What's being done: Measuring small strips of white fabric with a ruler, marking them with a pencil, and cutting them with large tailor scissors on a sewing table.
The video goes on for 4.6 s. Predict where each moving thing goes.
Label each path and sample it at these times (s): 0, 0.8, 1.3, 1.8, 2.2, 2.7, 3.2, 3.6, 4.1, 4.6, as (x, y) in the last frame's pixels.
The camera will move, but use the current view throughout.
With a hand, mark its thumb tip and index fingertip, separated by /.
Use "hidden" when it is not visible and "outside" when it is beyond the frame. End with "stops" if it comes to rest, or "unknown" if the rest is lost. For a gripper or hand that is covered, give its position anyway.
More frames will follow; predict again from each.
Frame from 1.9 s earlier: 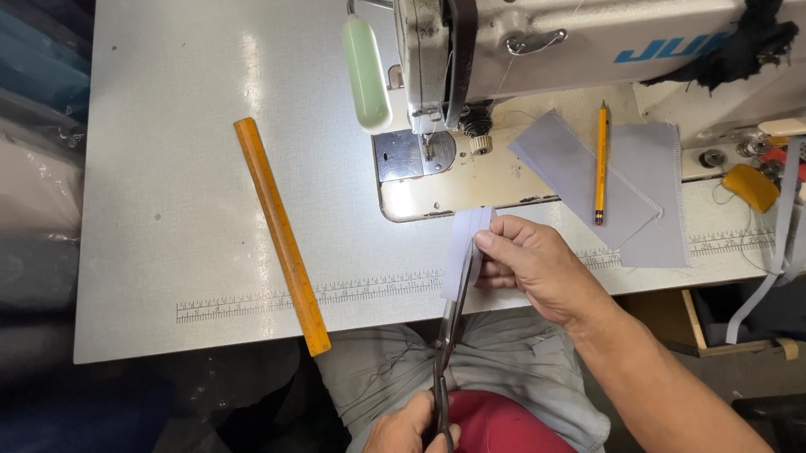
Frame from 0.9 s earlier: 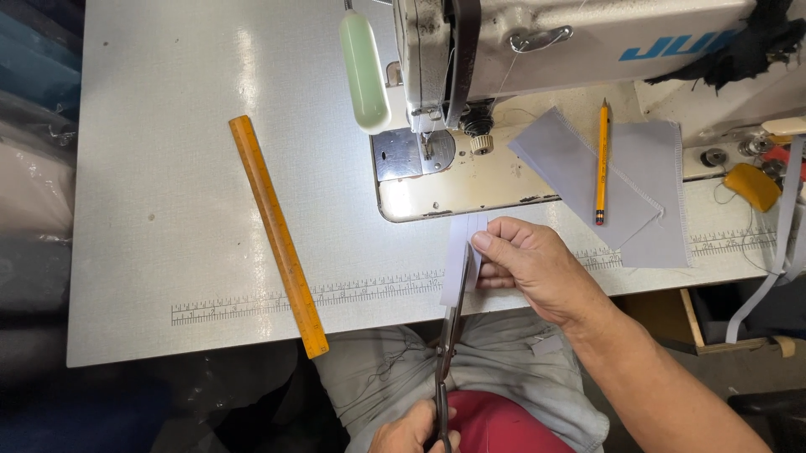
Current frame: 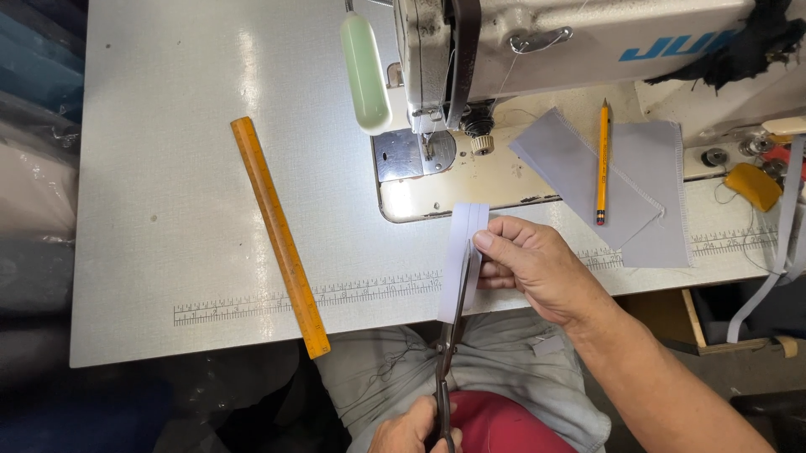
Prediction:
left hand: (453, 435)/(454, 411) (453, 438)/(453, 413) (453, 439)/(453, 413) (454, 434)/(456, 408) (453, 435)/(453, 408) (456, 429)/(462, 401) (455, 430)/(460, 404) (456, 434)/(456, 408) (461, 426)/(465, 397) (459, 429)/(460, 401)

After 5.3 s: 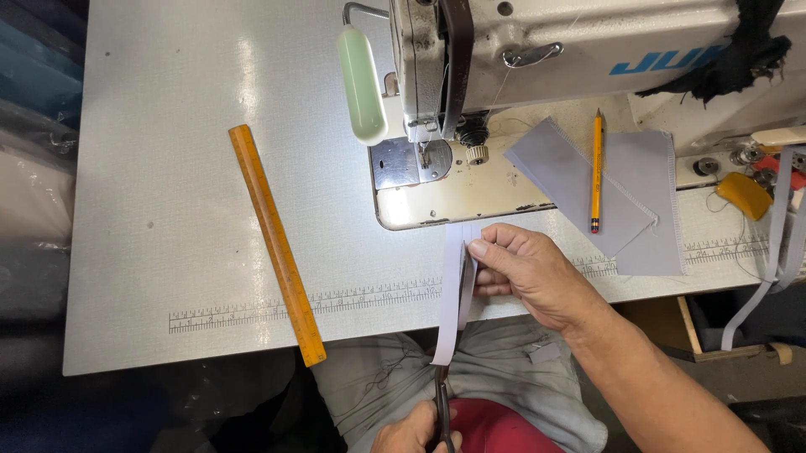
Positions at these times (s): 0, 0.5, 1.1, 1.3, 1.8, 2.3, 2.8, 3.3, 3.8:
large tailor scissors: (443, 365) (449, 354) (451, 352) (452, 348) (475, 268) (266, 270) (212, 233) (196, 240) (196, 240)
white fabric strip: (469, 276) (470, 275) (471, 277) (472, 273) (494, 227) (525, 164) (446, 187) stops
narrow white fabric offcut: hidden hidden hidden hidden (405, 197) (405, 197) (390, 180) (404, 202) (193, 412)
left hand: (453, 439)/(455, 413) (462, 427)/(455, 411) (457, 427)/(457, 408) (458, 421)/(459, 406) (475, 350)/(484, 367) (281, 362)/(263, 365) (221, 291)/(203, 277) (157, 370)/(187, 334) (144, 411)/(169, 377)
right hand: (473, 247)/(472, 255) (476, 240)/(476, 247) (475, 243)/(473, 250) (478, 236)/(478, 243) (500, 166)/(508, 166) (546, 162)/(557, 146) (402, 218)/(407, 225) (414, 225)/(403, 224) outside

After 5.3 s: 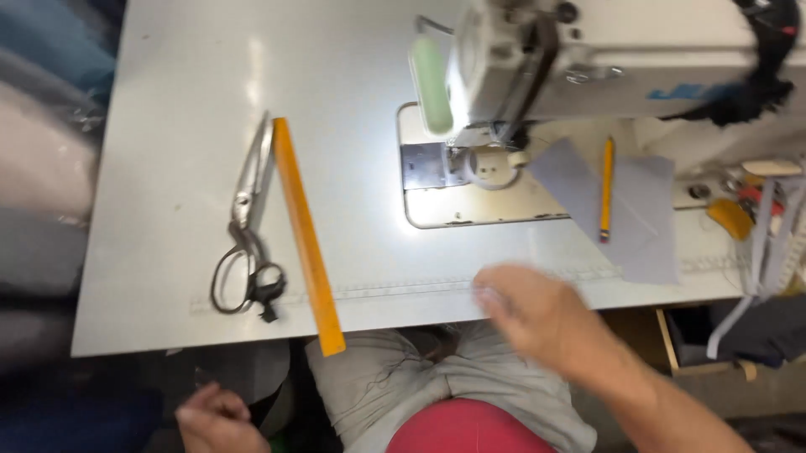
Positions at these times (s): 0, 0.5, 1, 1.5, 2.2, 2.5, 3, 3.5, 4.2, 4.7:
large tailor scissors: (244, 210) (244, 210) (244, 210) (289, 175) (283, 126) stops
orange wooden ruler: (307, 235) (307, 235) (307, 235) (307, 235) (331, 224) (333, 247) (379, 260) (372, 255) (383, 253) (376, 253)
yellow pencil: (607, 189) (607, 189) (607, 189) (607, 189) (607, 189) (607, 189) (607, 189) (607, 189) (680, 222) (470, 263)
white fabric strip: (489, 180) (464, 221) (453, 233) (456, 235) (459, 246) (460, 246) (459, 246) (450, 249) stops
left hand: (181, 412)/(219, 388) (418, 268)/(422, 223) (430, 239)/(430, 239) (320, 225)/(275, 191) (331, 234)/(325, 223) (327, 257)/(333, 239) (380, 267)/(395, 243) (371, 259)/(392, 236) stops
right hand: (483, 297)/(477, 286) (493, 236)/(499, 245) (476, 230)/(476, 221) (451, 275)/(449, 240) (443, 292)/(453, 253) (438, 296)/(457, 253) (443, 294)/(463, 253) (478, 284)/(486, 246) (685, 194)/(657, 194) (451, 304)/(459, 279)

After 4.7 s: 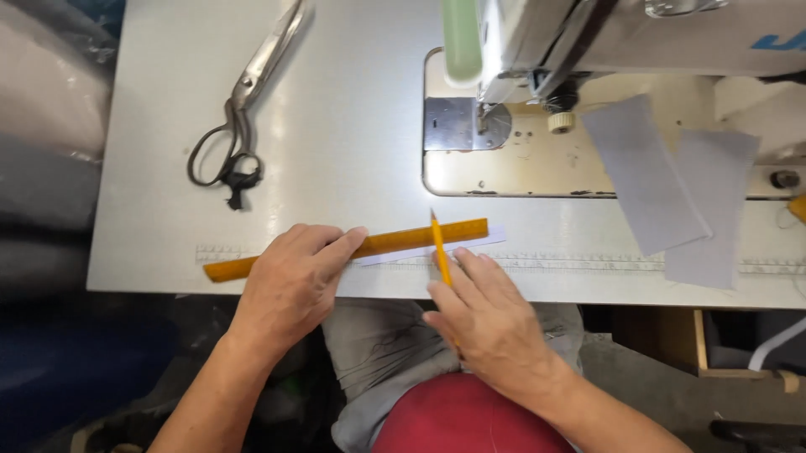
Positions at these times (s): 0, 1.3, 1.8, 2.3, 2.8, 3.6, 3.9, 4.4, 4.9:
yellow pencil: (446, 274) (588, 278) (574, 274) (569, 270) (515, 292) (498, 287) (502, 278) stops
right hand: (425, 313)/(434, 287) (566, 269)/(541, 245) (533, 259)/(524, 246) (527, 255)/(519, 249) (478, 276)/(466, 258) (466, 270)/(455, 257) (465, 266)/(453, 253) (467, 266)/(455, 255) (463, 262)/(453, 247)

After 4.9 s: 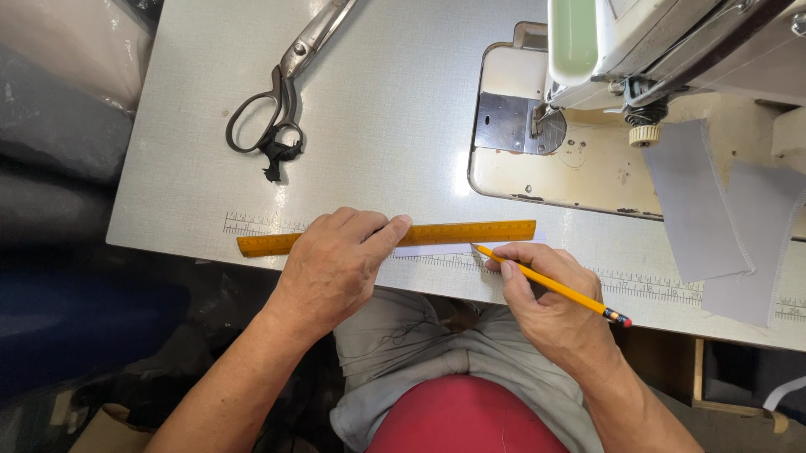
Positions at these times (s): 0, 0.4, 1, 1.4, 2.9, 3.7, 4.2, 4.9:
orange wooden ruler: (388, 237) (390, 238) (389, 238) (389, 239) (455, 245) stops
yellow pencil: (552, 284) (539, 304) (479, 294) (477, 289) (491, 292) (519, 287) (540, 277) (535, 269)
white fabric strip: (467, 248) (467, 248) (467, 248) (467, 248) (437, 244) (403, 243) stops
left hand: (379, 244)/(405, 223) (373, 237)/(399, 221) (372, 241)/(399, 221) (374, 241)/(399, 220) (435, 242)/(439, 237) (453, 287)/(450, 236) (464, 285)/(452, 235) (462, 285)/(450, 235)
right hand: (507, 265)/(497, 248) (492, 279)/(482, 262) (443, 274)/(431, 265) (442, 269)/(429, 260) (490, 268)/(477, 244) (487, 262)/(472, 230) (500, 254)/(483, 219) (492, 252)/(482, 238)

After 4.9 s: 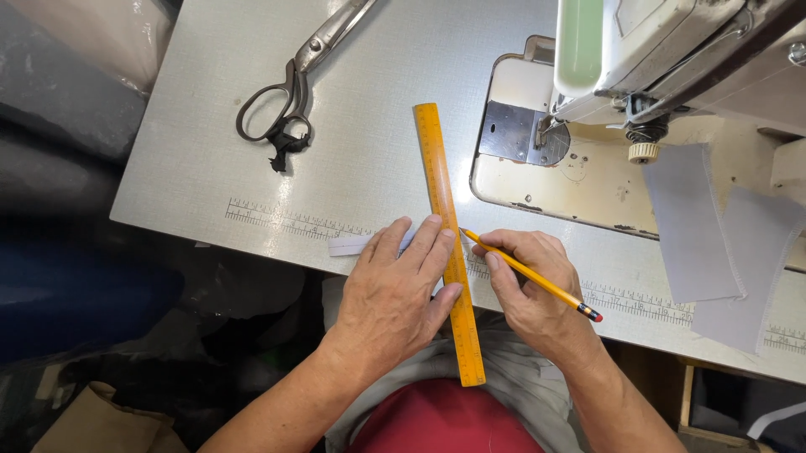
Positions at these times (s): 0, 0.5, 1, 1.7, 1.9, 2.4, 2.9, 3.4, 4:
orange wooden ruler: (450, 243) (449, 243) (449, 245) (401, 252) (393, 253) stops
yellow pencil: (530, 274) (528, 280) (521, 286) (467, 298) (483, 290) (479, 287) (467, 286) (497, 279) (436, 317)
white fabric strip: (405, 239) (405, 239) (405, 239) (416, 239) (413, 241) (415, 241) (415, 241) (415, 241) (430, 242)
left hand: (457, 285)/(449, 234) (456, 284)/(450, 233) (456, 286)/(448, 235) (409, 295)/(401, 243) (403, 295)/(396, 244) (407, 298)/(401, 244) (406, 301)/(398, 244) (408, 300)/(399, 244) (400, 300)/(391, 248)
right hand: (489, 255)/(480, 240) (488, 258)/(477, 240) (493, 260)/(473, 233) (440, 270)/(426, 241) (446, 263)/(428, 231) (441, 263)/(428, 250) (434, 263)/(420, 247) (451, 271)/(433, 266) (418, 276)/(394, 252)

